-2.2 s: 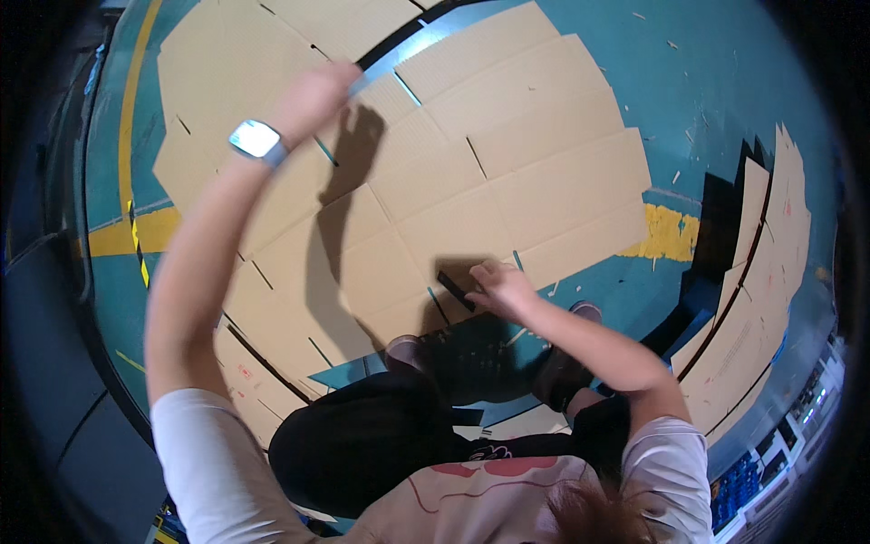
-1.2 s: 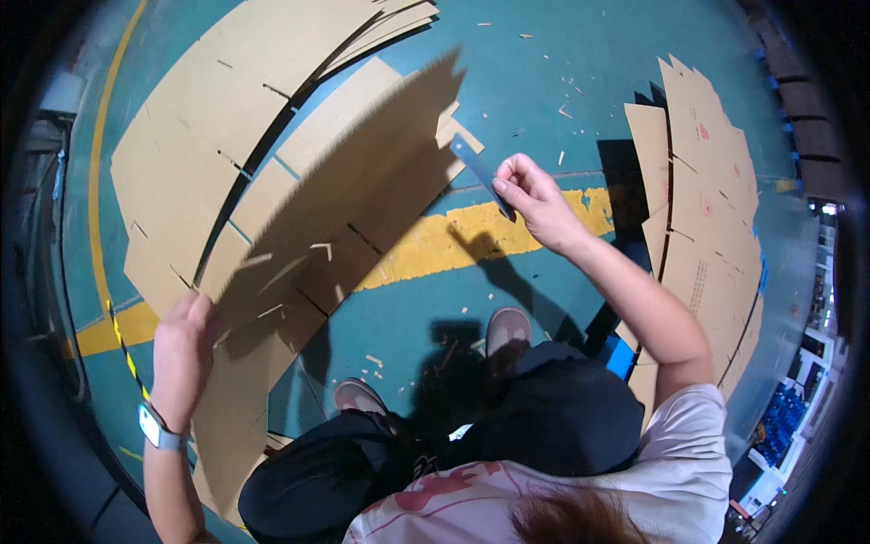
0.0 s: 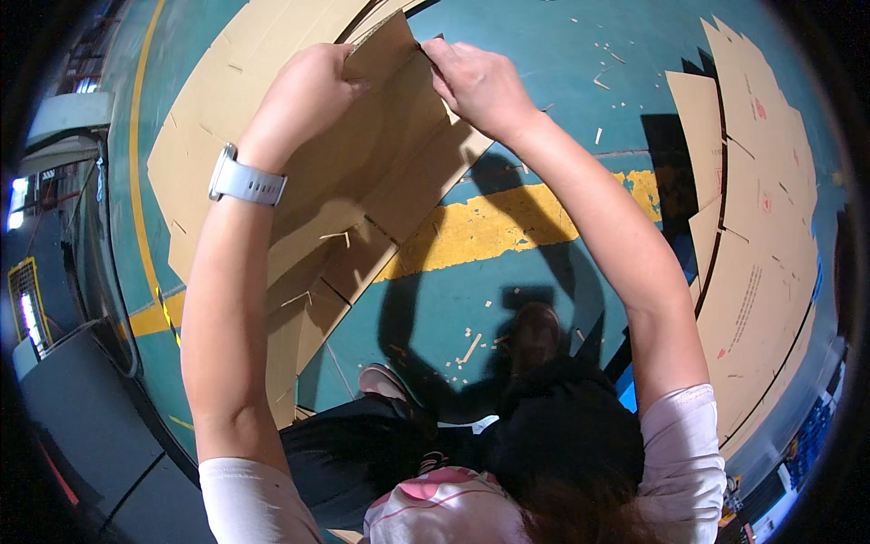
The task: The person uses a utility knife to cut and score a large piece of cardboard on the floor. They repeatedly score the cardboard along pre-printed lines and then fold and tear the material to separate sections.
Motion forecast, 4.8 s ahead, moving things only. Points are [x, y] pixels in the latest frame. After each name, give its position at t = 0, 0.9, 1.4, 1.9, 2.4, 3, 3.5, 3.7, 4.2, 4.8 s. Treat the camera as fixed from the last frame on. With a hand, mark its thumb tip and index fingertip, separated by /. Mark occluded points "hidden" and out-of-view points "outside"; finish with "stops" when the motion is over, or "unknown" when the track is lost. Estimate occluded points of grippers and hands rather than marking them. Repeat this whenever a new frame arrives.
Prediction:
large slotted cardboard sheet: [340, 184] [348, 163] [347, 159] [346, 158] [343, 160] [343, 160] [342, 162] [343, 161] [347, 163] [339, 168]
flat metal knife blade: [430, 49] [455, 42] [445, 37] [445, 34] [444, 40] [441, 47] [431, 60] [427, 51] [431, 50] [452, 70]
left hand: [360, 82]/[353, 64] [375, 73]/[343, 73] [372, 72]/[341, 71] [372, 69]/[342, 69] [373, 70]/[341, 68] [377, 69]/[344, 68] [376, 68]/[340, 64] [374, 68]/[340, 67] [375, 65]/[336, 70] [371, 68]/[345, 63]
right hand: [437, 71]/[437, 58] [456, 45]/[454, 42] [443, 37]/[443, 34] [441, 35]/[442, 32] [442, 43]/[443, 42] [440, 51]/[440, 51] [426, 71]/[428, 66] [428, 57]/[428, 54] [424, 60]/[426, 57] [451, 85]/[450, 76]

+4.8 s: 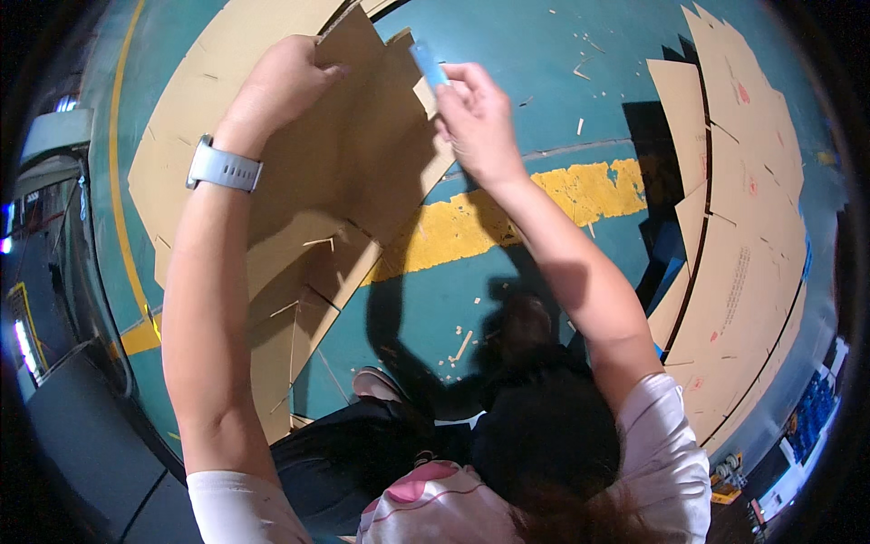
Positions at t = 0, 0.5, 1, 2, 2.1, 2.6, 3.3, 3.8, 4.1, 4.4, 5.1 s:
large slotted cardboard sheet: [319, 177] [316, 185] [290, 209] [254, 302] [253, 305] [253, 296] [253, 301] [241, 311] [241, 312] [247, 297] [242, 302]
flat metal knife blade: [430, 69] [398, 51] [456, 101] [253, 244] [252, 243] [264, 245] [259, 238] [311, 244] [285, 302] [250, 274] [244, 265]
left hand: [347, 71]/[321, 67] [353, 73]/[326, 64] [312, 104]/[286, 111] [222, 221]/[223, 231] [219, 222]/[222, 234] [224, 216]/[219, 223] [226, 218]/[219, 228] [214, 257]/[202, 263] [210, 332]/[204, 322] [215, 270]/[209, 262] [210, 269]/[211, 265]
right hand: [429, 84]/[427, 75] [414, 77]/[407, 59] [463, 136]/[463, 113] [272, 251]/[257, 248] [275, 254]/[260, 250] [292, 258]/[276, 253] [287, 248]/[276, 245] [341, 254]/[328, 252] [314, 310]/[289, 306] [277, 284]/[260, 282] [259, 272]/[249, 269]

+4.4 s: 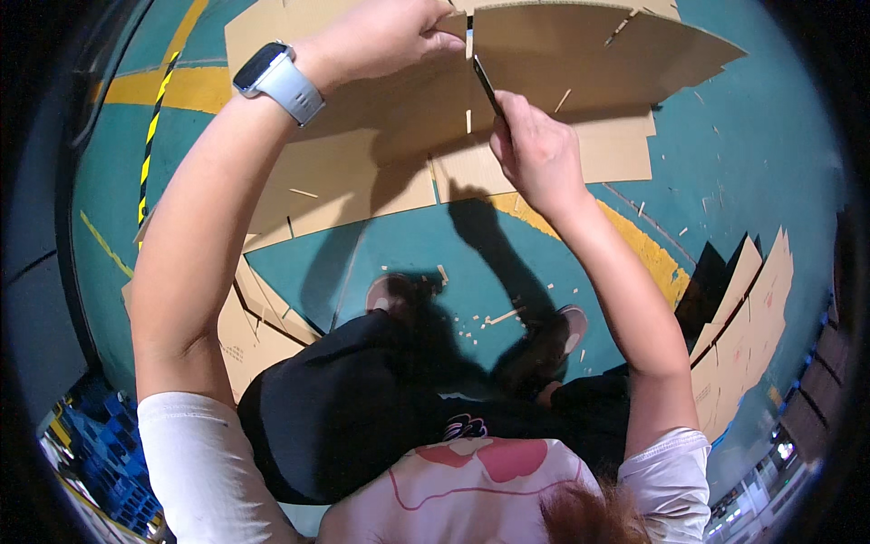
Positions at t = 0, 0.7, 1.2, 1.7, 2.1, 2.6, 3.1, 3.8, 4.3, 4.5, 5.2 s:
large slotted cardboard sheet: [442, 102] [436, 100] [438, 101] [440, 104] [437, 105] [434, 101] [441, 102] [450, 95] [380, 100] [346, 103] [305, 130]
flat metal knife blade: [488, 90] [481, 76] [484, 76] [485, 76] [485, 78] [489, 77] [492, 69] [504, 105] [384, 150] [321, 131] [323, 118]
left hand: [462, 45]/[440, 32] [473, 38]/[453, 36] [477, 33]/[457, 30] [473, 38]/[449, 34] [473, 35]/[446, 34] [469, 34]/[440, 32] [476, 34]/[449, 34] [501, 29]/[474, 28] [303, 105]/[293, 99] [312, 89]/[296, 84] [310, 81]/[301, 76]
right hand: [498, 127]/[501, 108] [480, 97]/[490, 85] [487, 99]/[486, 77] [484, 102]/[492, 86] [484, 100]/[493, 91] [496, 115]/[501, 97] [499, 98]/[505, 88] [519, 140]/[523, 131] [412, 186]/[404, 168] [349, 164]/[347, 155] [334, 141]/[328, 127]

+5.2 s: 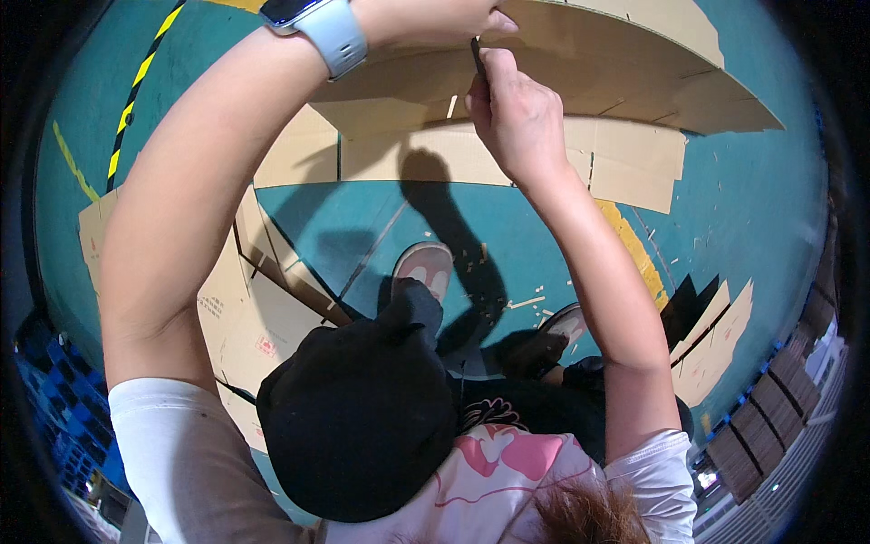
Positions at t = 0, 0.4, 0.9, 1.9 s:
large slotted cardboard sheet: [462, 65] [456, 67] [457, 71] [501, 64]
left hand: [509, 24]/[482, 10] [507, 26]/[485, 10] [513, 26]/[496, 14] [484, 59]/[472, 56]
right hand: [474, 90]/[488, 75] [478, 112]/[488, 96] [492, 98]/[506, 90] [467, 103]/[484, 86]

